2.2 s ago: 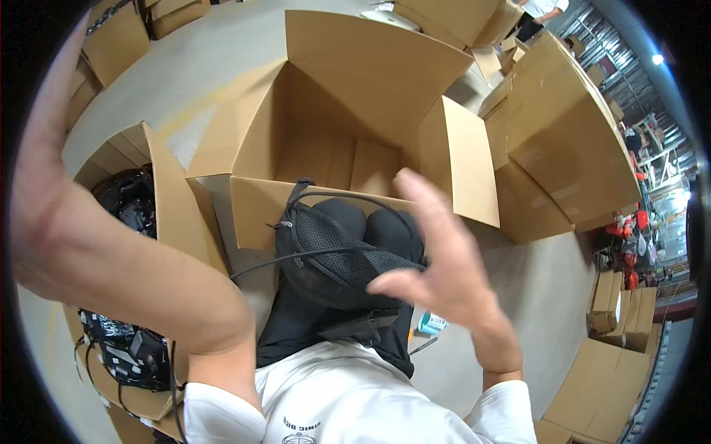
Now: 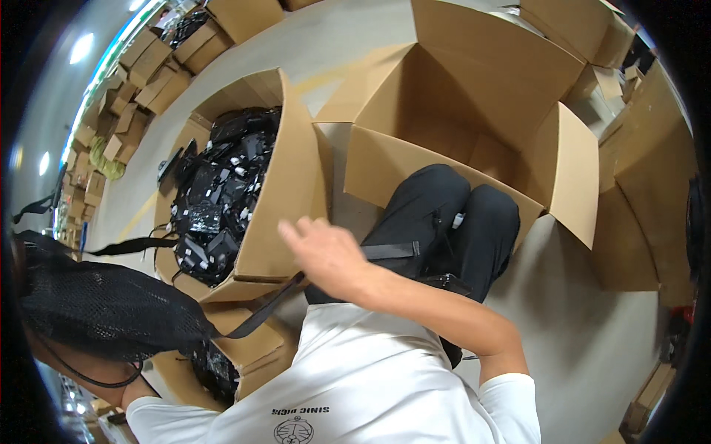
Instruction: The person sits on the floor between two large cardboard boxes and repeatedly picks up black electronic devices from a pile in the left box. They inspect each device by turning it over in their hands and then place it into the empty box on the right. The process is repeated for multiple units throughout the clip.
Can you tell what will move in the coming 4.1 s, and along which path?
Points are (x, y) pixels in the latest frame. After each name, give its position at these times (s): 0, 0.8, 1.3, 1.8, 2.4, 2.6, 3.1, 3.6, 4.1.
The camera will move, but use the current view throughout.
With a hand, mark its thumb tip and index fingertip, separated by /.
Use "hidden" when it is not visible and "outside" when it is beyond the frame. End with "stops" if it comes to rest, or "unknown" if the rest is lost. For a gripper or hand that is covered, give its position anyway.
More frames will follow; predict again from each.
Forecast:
black mesh waist bag: (111, 309) (258, 337) (246, 387) (228, 367) hidden hidden hidden hidden hidden
right hand: (306, 265)/(297, 242) (425, 410)/(427, 410) (411, 419)/(411, 420) (428, 443)/outside (452, 377)/(464, 372) (456, 396)/(445, 390) (431, 413)/(410, 414) (415, 433)/(409, 428) (431, 409)/(459, 395)

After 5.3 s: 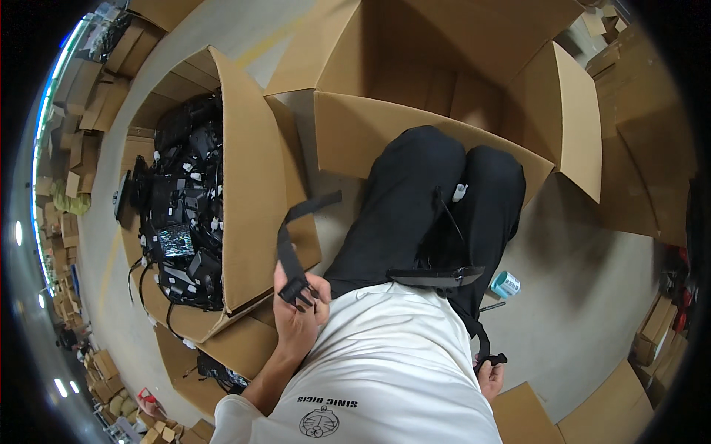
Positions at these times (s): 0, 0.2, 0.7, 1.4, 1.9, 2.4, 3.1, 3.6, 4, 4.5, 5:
black display unit with cables: (435, 275) (435, 275) (435, 275) (435, 275) (435, 275) (435, 275) (499, 272) (560, 186) (509, 145) (378, 123) (325, 101)
black display unit with cables: (122, 196) (122, 196) (122, 196) (122, 196) (122, 196) (122, 196) (122, 196) (122, 196) (124, 195) (64, 132) outside
left hand: (296, 289)/(299, 251) (296, 315)/(319, 325) (356, 303)/(363, 285) (394, 319)/(399, 303) (397, 326)/(398, 314) (339, 296)/(347, 278) (437, 269)/(437, 227) (140, 198)/(139, 199) (131, 214)/(120, 210) (77, 157)/(72, 147) (222, 118)/(286, 39)
right hand: (487, 362)/(487, 358) (503, 372)/(500, 371) (466, 323)/(464, 314) (434, 333)/(437, 320) (430, 339)/(430, 328) (472, 326)/(475, 313) (522, 301)/(555, 271) (585, 222)/(583, 200) (551, 156)/(547, 136) (455, 123)/(449, 59) (468, 25)/outside

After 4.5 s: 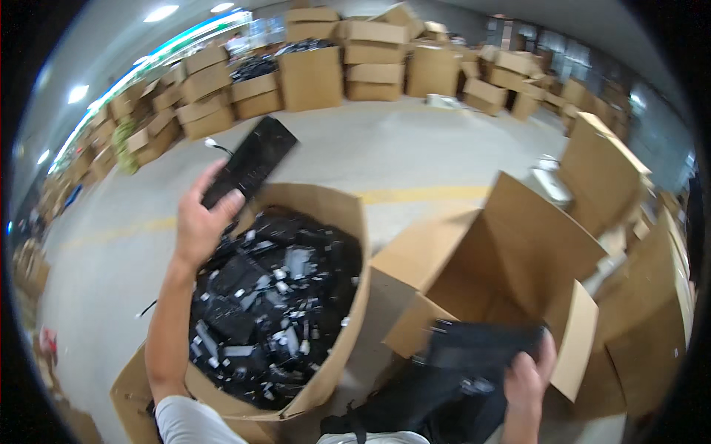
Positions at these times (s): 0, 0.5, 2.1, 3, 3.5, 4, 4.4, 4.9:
black display unit with cables: (483, 350) (512, 359) (544, 276) (453, 291) (449, 290) hidden hidden hidden
black display unit with cables: (251, 164) (530, 320) (536, 282) (452, 295) (449, 294) hidden hidden hidden
black display unit with cables: hidden hidden hidden hidden (239, 269) (244, 292) (379, 274) (425, 255)
left hand: (242, 198)/(232, 175) (496, 356)/(493, 314) (517, 319)/(511, 320) (494, 323)/(489, 306) (249, 289)/(233, 274) (222, 287)/(210, 268) (264, 272)/(251, 269) (300, 275)/(314, 264)
right hand: (517, 359)/(525, 326) (551, 350)/(576, 315) (563, 285)/(553, 285) (444, 305)/(453, 304) (529, 331)/(531, 328) (414, 321)/(408, 295) (407, 272)/(402, 264) (447, 258)/(437, 251)

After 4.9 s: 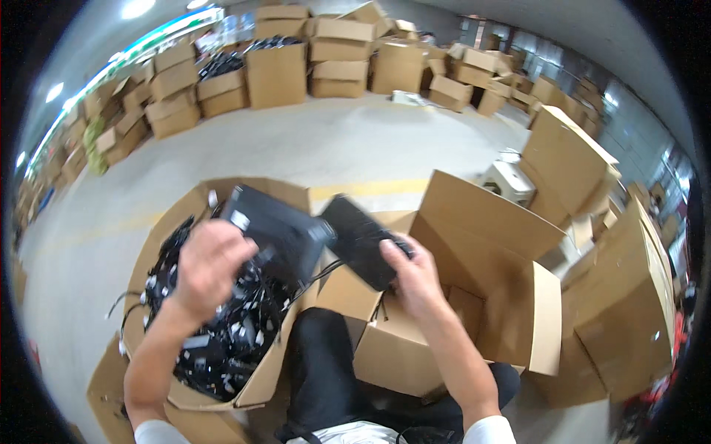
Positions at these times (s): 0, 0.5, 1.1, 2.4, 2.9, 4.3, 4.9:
black display unit with cables: (364, 241) (417, 300) (458, 270) (408, 285) (422, 291) stops
black display unit with cables: (276, 235) (441, 275) (467, 269) (408, 281) (423, 290) stops
black display unit with cables: hidden hidden hidden hidden (268, 237) (264, 228) (368, 222)
black display unit with cables: hidden hidden hidden hidden hidden (170, 257) (183, 248)
left hand: (236, 258)/(247, 246) (434, 260)/(411, 226) (433, 235)/(441, 244) (432, 244)/(431, 246) (163, 232)/(156, 243) (245, 222)/(239, 228) (174, 261)/(173, 246)
right hand: (386, 243)/(378, 237) (453, 302)/(455, 271) (488, 270)/(508, 252) (421, 302)/(424, 301) (511, 332)/(512, 322) (285, 254)/(287, 245) (381, 226)/(373, 222)

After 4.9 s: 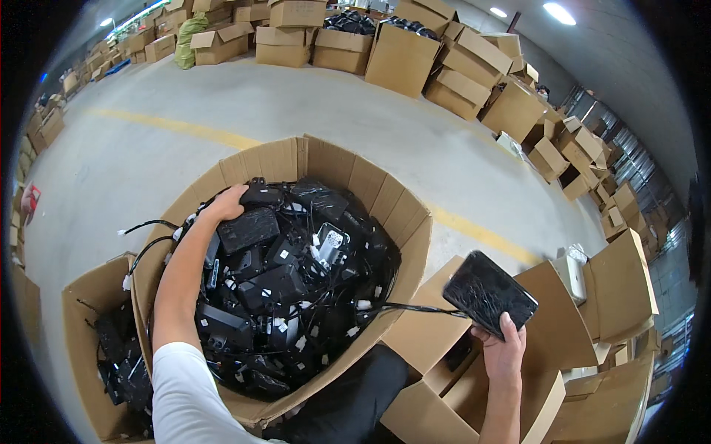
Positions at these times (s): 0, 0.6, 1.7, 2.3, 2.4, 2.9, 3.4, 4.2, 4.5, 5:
black display unit with cables: (490, 295) (481, 267) (583, 365) (478, 378) (471, 376) (472, 368) (472, 360) stops
black display unit with cables: (258, 196) (460, 283) (587, 375) (478, 378) (470, 376) (470, 369) (470, 362) stops
black display unit with cables: hidden hidden hidden hidden hidden hidden hidden (412, 364) (473, 397) (445, 408)
left hand: (240, 206)/(247, 188) (444, 266)/(456, 278) (588, 367)/(584, 347) (506, 334)/(500, 322) (502, 334)/(496, 323) (513, 356)/(511, 345) (359, 296)/(347, 286) (385, 269)/(371, 261) (313, 277)/(295, 259) (249, 318)/(244, 310)
right hand: (507, 312)/(497, 301) (470, 325)/(517, 304) (607, 386)/(599, 370) (482, 380)/(476, 382) (474, 378)/(468, 379) (465, 367)/(463, 366) (498, 388)/(497, 388) (423, 364)/(450, 335) (474, 385)/(494, 371) (449, 406)/(462, 382)

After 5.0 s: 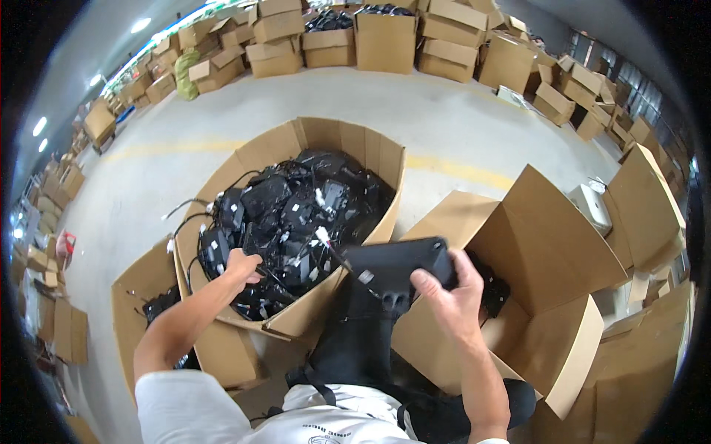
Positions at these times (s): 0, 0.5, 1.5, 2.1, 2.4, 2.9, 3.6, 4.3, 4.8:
black display unit with cables: (400, 268) (442, 254) (456, 267) (573, 244) (530, 299) (513, 315) (497, 303) hidden hidden
black display unit with cables: (264, 284) (351, 267) (454, 251) (571, 246) (527, 301) (510, 318) (496, 306) hidden hidden
black display unit with cables: (265, 195) hidden hidden hidden hidden hidden (263, 191) (272, 165) (466, 212)
left hand: (263, 260)/(260, 258) (348, 239)/(341, 219) (386, 251)/(411, 228) (528, 303)/(527, 290) (507, 212)/(510, 220) (510, 251)/(508, 252) (269, 203)/(255, 186) (283, 159)/(290, 152) (255, 225)/(236, 202)
right hand: (413, 275)/(428, 256) (479, 256)/(476, 244) (529, 273)/(529, 248) (583, 257)/(573, 251) (535, 311)/(528, 314) (517, 329)/(508, 331) (531, 335)/(531, 342) (360, 213)/(370, 195) (474, 210)/(466, 206)

